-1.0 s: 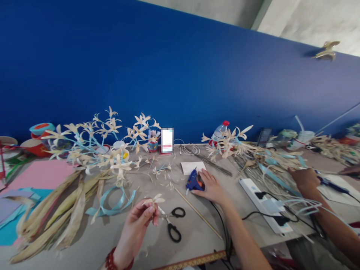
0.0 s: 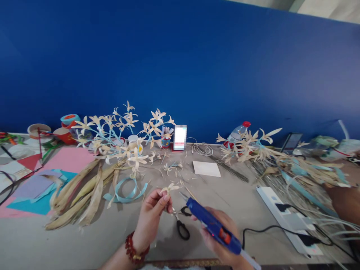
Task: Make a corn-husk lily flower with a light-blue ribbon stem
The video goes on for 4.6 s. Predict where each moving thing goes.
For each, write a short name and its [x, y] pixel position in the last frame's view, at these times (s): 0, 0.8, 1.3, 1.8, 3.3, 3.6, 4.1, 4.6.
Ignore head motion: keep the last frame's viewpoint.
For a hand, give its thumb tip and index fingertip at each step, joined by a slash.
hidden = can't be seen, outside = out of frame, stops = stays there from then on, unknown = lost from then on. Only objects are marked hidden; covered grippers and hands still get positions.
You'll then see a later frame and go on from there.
blue hot glue gun: [213, 224] [201, 232] [197, 230] [197, 230] [195, 227] [204, 197] [209, 182] [210, 181]
small corn-husk lily flower: [170, 188] [170, 191] [169, 190] [170, 190] [168, 192] [164, 191] [151, 194] [151, 200]
left hand: [168, 195]/[167, 199] [166, 198]/[166, 203] [167, 197]/[167, 203] [167, 198]/[167, 204] [166, 199]/[166, 205] [162, 199]/[161, 201] [149, 201]/[148, 203] [149, 206]/[149, 210]
right hand: [203, 226]/[200, 214] [198, 230]/[194, 221] [195, 230]/[192, 218] [194, 232]/[192, 217] [193, 227]/[193, 222] [204, 203]/[205, 198] [214, 190]/[215, 180] [178, 168]/[176, 167]

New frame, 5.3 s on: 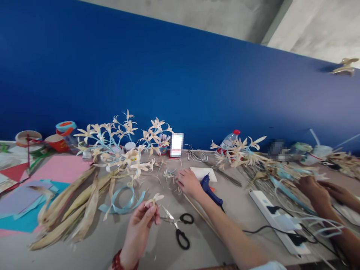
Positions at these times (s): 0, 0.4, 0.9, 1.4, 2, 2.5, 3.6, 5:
small corn-husk lily flower: [156, 200] [155, 201] [157, 201] [158, 201] [166, 193] [168, 193] [169, 196] [168, 199]
left hand: [155, 206]/[154, 209] [154, 208]/[153, 212] [156, 207]/[155, 212] [157, 207]/[155, 213] [167, 200]/[166, 203] [167, 202]/[167, 206] [169, 203]/[169, 208] [170, 205]/[170, 212]
right hand: [178, 180]/[177, 179] [174, 176]/[173, 177] [175, 178]/[172, 177] [175, 179]/[173, 180] [180, 197]/[177, 198] [177, 204]/[174, 203] [178, 202]/[173, 202] [180, 202]/[174, 204]

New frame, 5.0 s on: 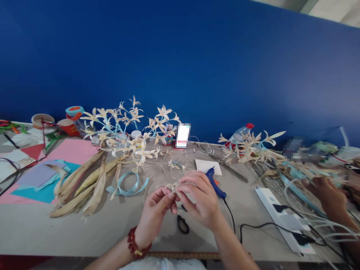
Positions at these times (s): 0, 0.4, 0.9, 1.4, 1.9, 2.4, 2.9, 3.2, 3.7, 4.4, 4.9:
small corn-husk lily flower: [171, 187] [171, 187] [171, 188] [175, 188] [176, 189] [174, 188] [172, 187] [173, 188] [173, 188] [172, 191] [172, 196]
left hand: [173, 193]/[173, 200] [173, 194]/[173, 199] [174, 194]/[173, 200] [173, 195]/[173, 199] [173, 196]/[173, 200] [174, 195]/[173, 201] [172, 196]/[170, 202] [172, 196]/[172, 200] [172, 197]/[171, 201] [169, 199]/[171, 200] [167, 201]/[169, 202]
right hand: [183, 192]/[178, 193] [181, 190]/[177, 191] [182, 189]/[177, 189] [182, 196]/[180, 197] [178, 195]/[178, 198] [178, 193]/[180, 197] [174, 192]/[179, 194] [174, 193]/[179, 194] [176, 193]/[179, 194] [175, 198]/[175, 199] [177, 200]/[174, 201]

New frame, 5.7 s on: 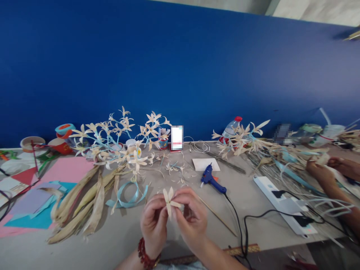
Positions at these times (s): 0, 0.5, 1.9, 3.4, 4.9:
small corn-husk lily flower: [169, 200] [166, 194] [157, 193] [164, 200] hidden
left hand: [166, 206]/[168, 207] [166, 199]/[168, 203] [158, 200]/[157, 205] [163, 205]/[164, 208] unknown
right hand: [174, 204]/[171, 206] [177, 200]/[173, 198] [192, 187]/[188, 186] [176, 206]/[177, 207] [181, 192]/[179, 194]

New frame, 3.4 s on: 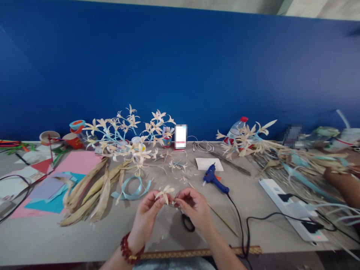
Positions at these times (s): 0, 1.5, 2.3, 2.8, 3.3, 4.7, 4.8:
small corn-husk lily flower: [165, 193] hidden [171, 188] [171, 190] [149, 185] [164, 181] [165, 182]
right hand: [176, 199]/[178, 200] [182, 188]/[180, 189] [174, 199]/[173, 200] [173, 200]/[173, 204] [196, 193]/[192, 192] [179, 186]/[176, 187] [179, 186]/[179, 188]

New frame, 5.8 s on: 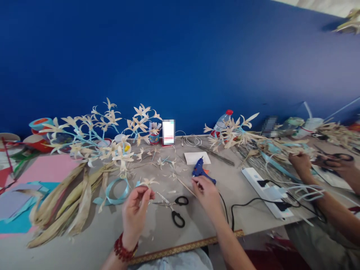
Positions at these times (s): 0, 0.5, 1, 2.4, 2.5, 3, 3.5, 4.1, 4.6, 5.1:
blue hot glue gun: [200, 170] [199, 169] [208, 165] [181, 203] [181, 203] [181, 203] [180, 206] [180, 205] [192, 183] [197, 169]
small corn-husk lily flower: [148, 183] [152, 181] [155, 183] [156, 179] [156, 179] [156, 180] [155, 179] [155, 179] [146, 179] [139, 181]
left hand: [149, 190]/[149, 191] [152, 190]/[152, 191] [155, 191]/[156, 193] [155, 189]/[157, 190] [155, 189]/[156, 190] [155, 189]/[156, 190] [155, 189]/[156, 190] [156, 188]/[156, 190] [148, 188]/[148, 189] [140, 189]/[140, 190]
right hand: [193, 181]/[190, 179] [203, 176]/[202, 170] [209, 168]/[206, 167] [182, 208]/[179, 202] [182, 208]/[180, 203] [182, 208]/[179, 204] [181, 209]/[180, 208] [181, 210]/[178, 208] [191, 188]/[192, 184] [201, 176]/[202, 168]

